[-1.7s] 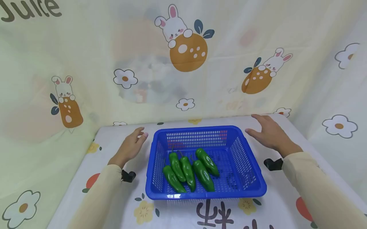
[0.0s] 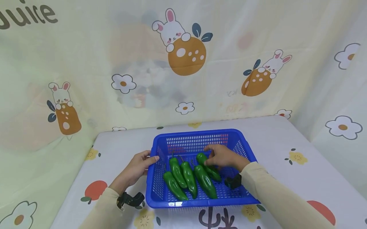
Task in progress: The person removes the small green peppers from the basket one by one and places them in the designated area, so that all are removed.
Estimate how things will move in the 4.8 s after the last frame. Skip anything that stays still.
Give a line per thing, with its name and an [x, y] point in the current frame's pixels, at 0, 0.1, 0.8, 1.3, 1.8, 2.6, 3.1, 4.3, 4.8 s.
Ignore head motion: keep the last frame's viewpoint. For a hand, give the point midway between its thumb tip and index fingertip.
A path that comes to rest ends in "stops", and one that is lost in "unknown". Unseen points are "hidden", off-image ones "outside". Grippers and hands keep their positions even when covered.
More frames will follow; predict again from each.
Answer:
green pepper: [209, 167] [209, 167] [208, 167] [210, 164] [214, 157] [226, 147] [236, 142] [256, 138] [258, 141]
right hand: [209, 156] [209, 157] [211, 160] [213, 157] [218, 149] [228, 140] [238, 135] [260, 131] [262, 134]

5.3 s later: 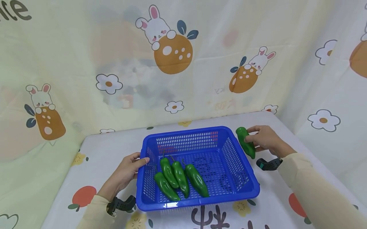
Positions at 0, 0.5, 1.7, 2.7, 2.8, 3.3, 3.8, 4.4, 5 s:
green pepper: [245, 142] [244, 145] [245, 149] [241, 150] stops
right hand: [249, 135] [248, 139] [249, 144] [247, 135] [246, 132] [224, 127] [202, 146] [195, 162] [195, 171]

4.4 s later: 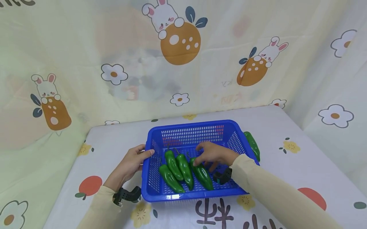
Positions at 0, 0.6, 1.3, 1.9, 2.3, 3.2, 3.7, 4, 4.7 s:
green pepper: [201, 174] [202, 174] [203, 167] [211, 159] [218, 154] [235, 143] [248, 139] [254, 136] [262, 138]
right hand: [200, 156] [200, 164] [202, 157] [209, 148] [216, 142] [234, 132] [246, 126] [253, 124] [263, 127]

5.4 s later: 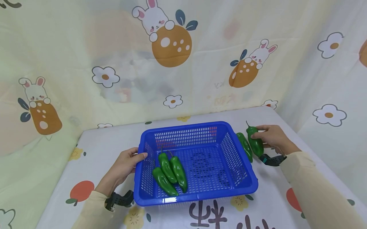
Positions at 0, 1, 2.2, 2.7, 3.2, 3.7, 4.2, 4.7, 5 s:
right hand: [257, 132] [256, 136] [256, 130] [233, 117] [201, 128] [183, 146] [180, 158] stops

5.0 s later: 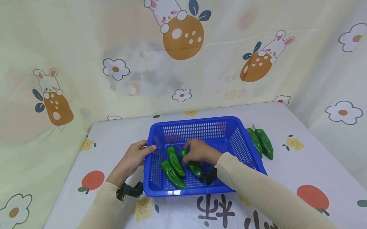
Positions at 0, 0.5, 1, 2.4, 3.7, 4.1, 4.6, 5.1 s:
green pepper: [193, 166] [196, 156] [208, 148] [249, 130] [275, 132] [275, 135] [275, 137] [274, 140]
right hand: [191, 155] [195, 144] [207, 135] [247, 119] [274, 122] [276, 125] [276, 128] [275, 130]

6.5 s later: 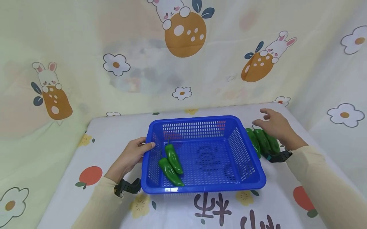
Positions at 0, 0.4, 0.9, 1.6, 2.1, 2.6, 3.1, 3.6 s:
green pepper: [173, 159] [173, 159] [173, 159] [174, 159] [177, 157] [182, 152] [195, 151] [208, 153]
right hand: [261, 115] [220, 114] [183, 136] [177, 150] [180, 151] [184, 145] [197, 142] [210, 143]

